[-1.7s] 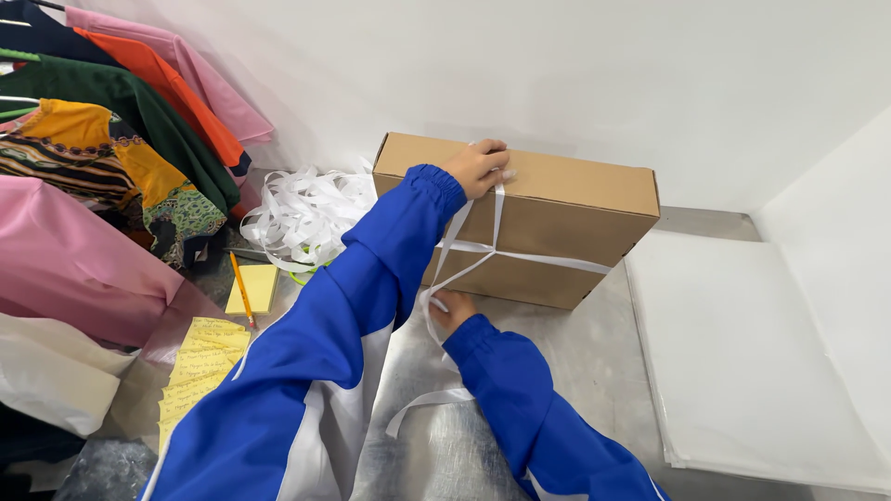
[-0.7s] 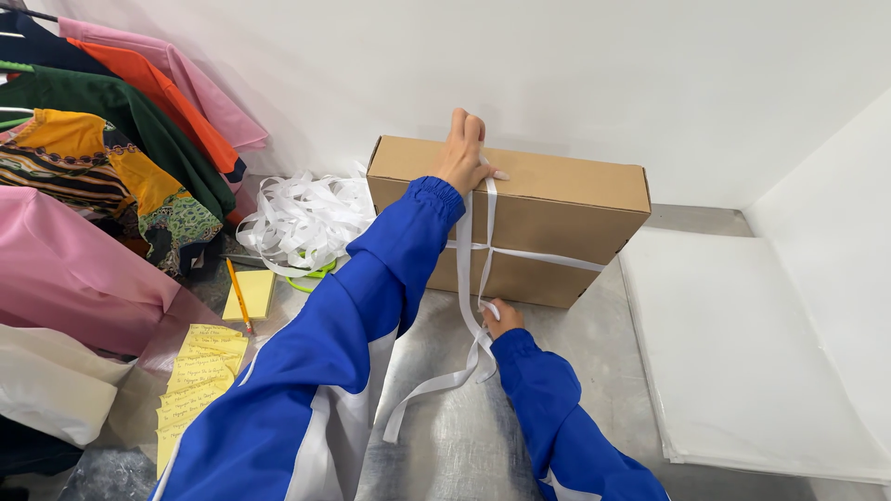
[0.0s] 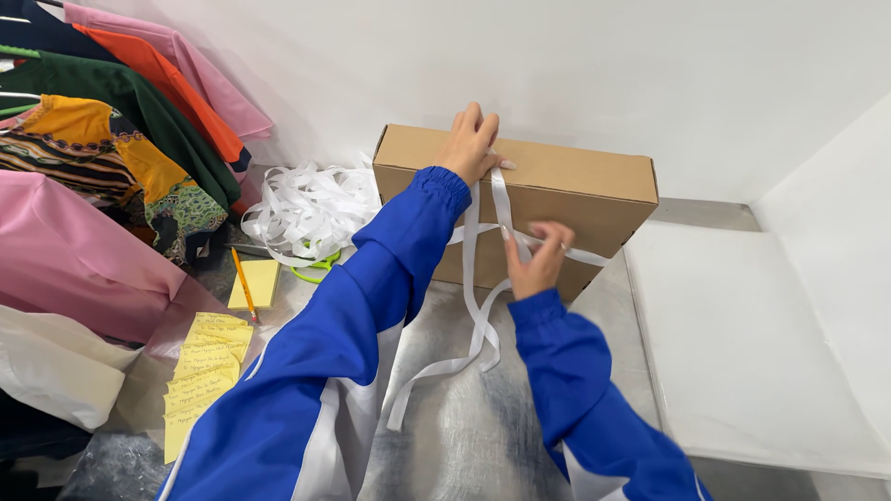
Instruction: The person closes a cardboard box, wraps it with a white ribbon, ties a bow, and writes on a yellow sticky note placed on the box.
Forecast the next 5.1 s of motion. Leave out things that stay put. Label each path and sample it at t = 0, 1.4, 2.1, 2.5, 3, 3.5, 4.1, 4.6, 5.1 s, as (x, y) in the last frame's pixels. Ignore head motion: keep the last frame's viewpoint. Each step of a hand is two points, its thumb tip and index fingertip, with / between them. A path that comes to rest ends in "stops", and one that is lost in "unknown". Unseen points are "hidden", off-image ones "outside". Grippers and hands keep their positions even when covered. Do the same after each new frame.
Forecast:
brown cardboard box: (515, 216) (509, 214) (507, 219) (506, 219) (500, 213) (456, 206) (417, 288) (410, 326) (417, 344)
white ribbon: (503, 230) (495, 245) (492, 250) (491, 253) (491, 248) (457, 258) (524, 299) (466, 305) (462, 318)
left hand: (511, 161)/(490, 142) (512, 156)/(516, 142) (513, 165)/(499, 146) (508, 162)/(505, 158) (519, 205)/(512, 132) (455, 227)/(445, 144) (318, 344)/(293, 254) (306, 390)/(285, 318) (353, 416)/(321, 367)
right hand: (504, 234)/(534, 224) (494, 284)/(489, 284) (479, 282)/(480, 286) (477, 284)/(478, 287) (480, 289)/(482, 288) (488, 305)/(491, 299) (516, 273)/(506, 267) (527, 230)/(522, 223) (517, 244)/(510, 234)

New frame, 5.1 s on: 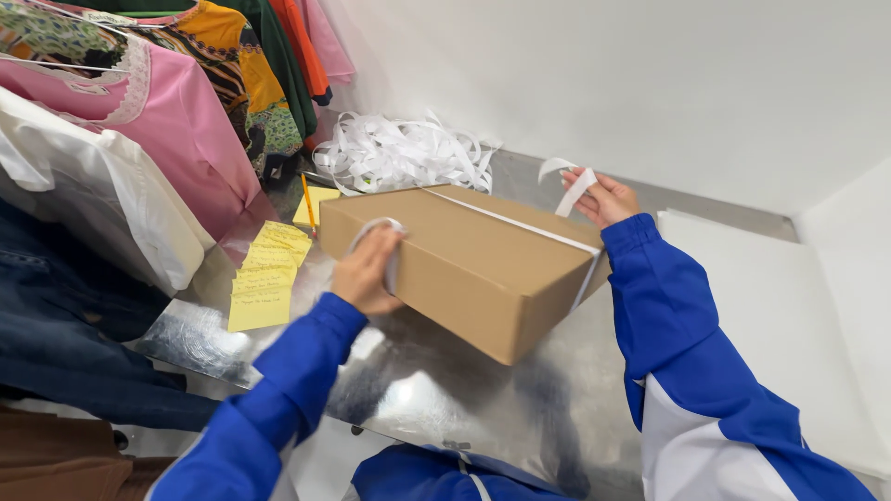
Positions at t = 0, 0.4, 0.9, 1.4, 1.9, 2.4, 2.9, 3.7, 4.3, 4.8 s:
brown cardboard box: (466, 264) (498, 288) (505, 294) (506, 285) stops
white ribbon: (522, 225) (515, 244) (531, 272) (518, 263) (521, 259) (515, 255) (519, 262) (507, 253) (500, 249) (510, 253)
left hand: (418, 289)/(404, 235) (481, 345)/(494, 313) (499, 367)/(502, 339) (517, 259)/(495, 238) (536, 232)/(531, 222) (532, 230)/(527, 223) (539, 246)/(540, 232) (519, 247)/(521, 212) (510, 247)/(503, 212) (520, 252)/(521, 246)
right hand: (580, 174)/(573, 168) (542, 246)/(540, 232) (519, 289)/(515, 277) (541, 268)/(533, 258) (539, 264)/(544, 258) (517, 285)/(524, 279) (516, 257)/(528, 253) (564, 222)/(564, 222) (597, 231)/(615, 228) (542, 184)/(548, 173)

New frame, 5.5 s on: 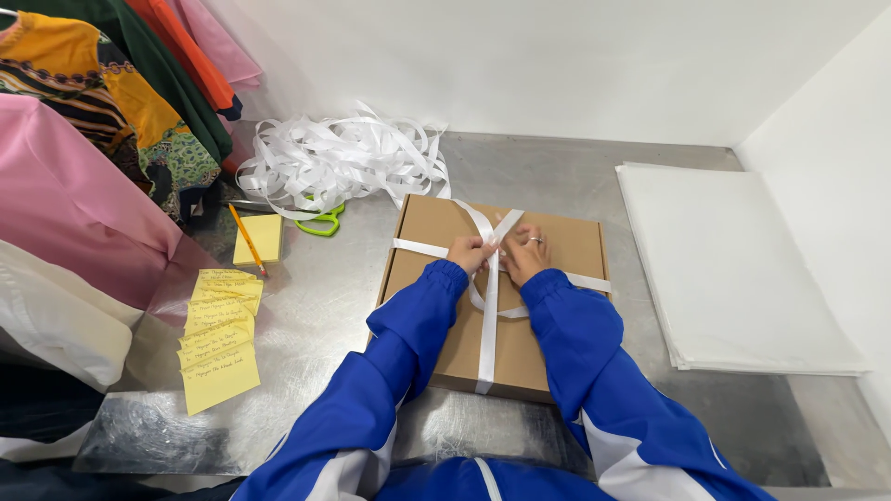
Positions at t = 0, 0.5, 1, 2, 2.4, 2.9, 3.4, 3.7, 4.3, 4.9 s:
white ribbon: (493, 257) (493, 259) (488, 261) (504, 270) (498, 274) (508, 278) (497, 277) stops
left hand: (499, 242)/(493, 248) (504, 248)/(496, 254) (495, 251)/(492, 252) (433, 252)/(431, 253) (426, 268)/(424, 270) (425, 269)/(414, 274) (483, 269)/(462, 258) (478, 288)/(477, 274) (490, 274)/(483, 266) (476, 286)/(475, 279)
right hand: (500, 257)/(504, 247) (493, 259)/(503, 251) (502, 249)/(501, 250) (612, 284)/(615, 302) (612, 280)/(616, 292) (626, 290)/(634, 306) (551, 277)/(557, 260) (523, 280)/(529, 263) (527, 266)/(524, 261) (530, 283)/(533, 279)

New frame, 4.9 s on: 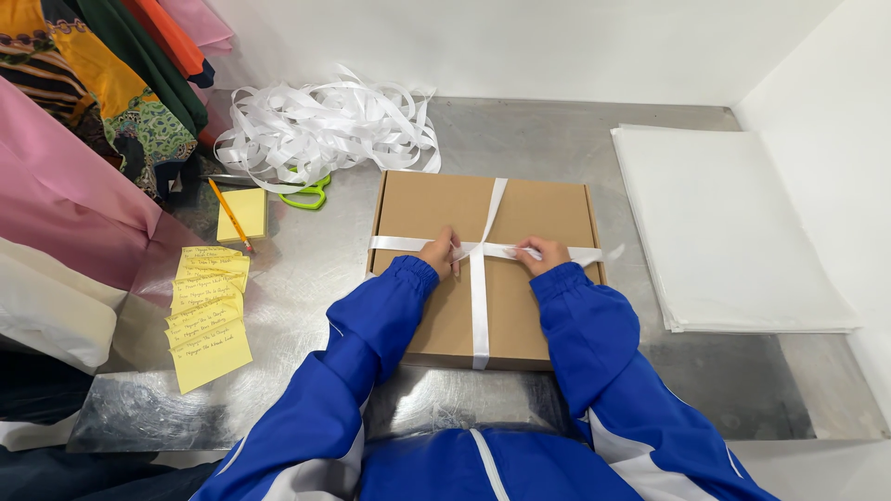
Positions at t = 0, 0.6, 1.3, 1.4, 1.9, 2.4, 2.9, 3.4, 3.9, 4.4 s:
left hand: (457, 255)/(456, 248) (467, 248)/(461, 252) (462, 240)/(460, 241) (463, 238)/(460, 240) (458, 236)/(455, 246) (487, 224)/(484, 231) (489, 237)/(492, 220) (495, 234)/(493, 215) (490, 226)/(492, 219) (451, 206)/(446, 225)
right hand: (512, 250)/(515, 246) (529, 252)/(531, 252) (517, 258)/(521, 259) (505, 265)/(507, 267) (501, 267)/(497, 267) (503, 270)/(498, 265) (507, 267)/(505, 267) stops

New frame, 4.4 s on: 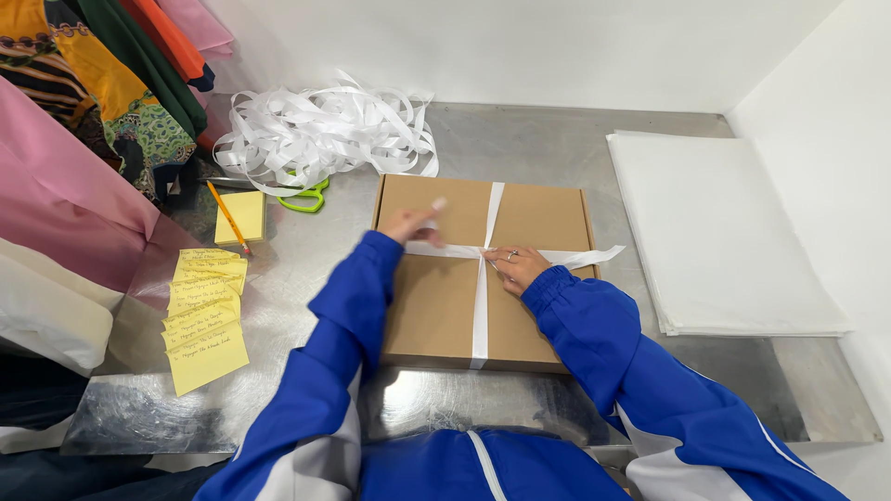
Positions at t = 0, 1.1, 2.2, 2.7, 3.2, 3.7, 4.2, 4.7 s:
left hand: (449, 212)/(444, 232) (468, 253)/(466, 248) (460, 243)/(456, 246) (470, 234)/(468, 242) (478, 227)/(476, 231) (482, 237)/(481, 229) (487, 240)/(486, 236) (479, 240)/(483, 231)
right hand: (503, 273)/(505, 274) (514, 258)/(524, 257) (513, 247)/(512, 247) (521, 240)/(524, 240) (521, 239)/(523, 241) (526, 240)/(527, 242) (526, 223)/(518, 226) (497, 235)/(496, 236)

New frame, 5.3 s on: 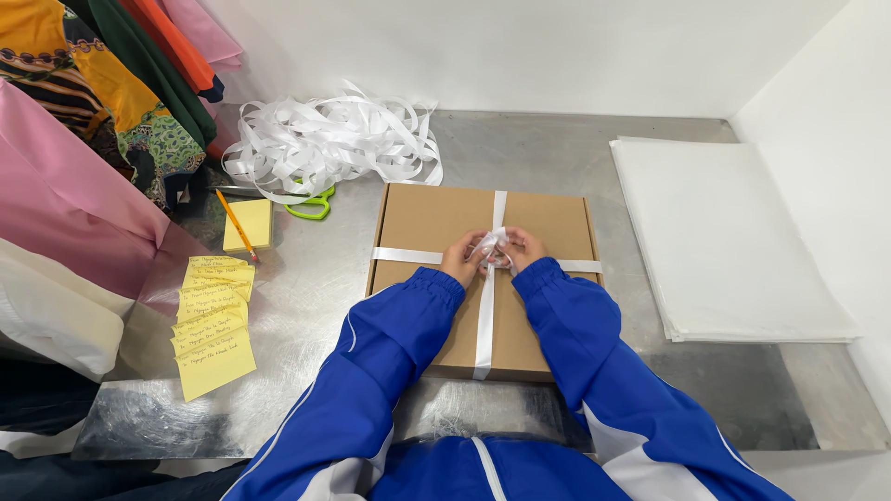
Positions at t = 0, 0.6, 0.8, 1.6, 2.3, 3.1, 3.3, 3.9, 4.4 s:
white ribbon: (493, 250) (490, 251) (490, 253) (484, 257) (482, 261) (490, 265) (490, 266) (498, 268) (498, 266)
left hand: (487, 245)/(489, 231) (493, 251)/(477, 237) (491, 252)/(475, 238) (481, 250)/(490, 244) (480, 248)/(480, 243) (442, 248)/(438, 249) (440, 247)/(435, 250) (460, 265)/(459, 246) (476, 271)/(469, 280)
right hand: (499, 241)/(499, 231) (496, 245)/(490, 242) (489, 251)/(489, 245) (500, 255)/(491, 257) (492, 261)/(483, 259) (521, 262)/(520, 264) (524, 260)/(524, 262) (526, 274)/(525, 253) (521, 292)/(518, 296)

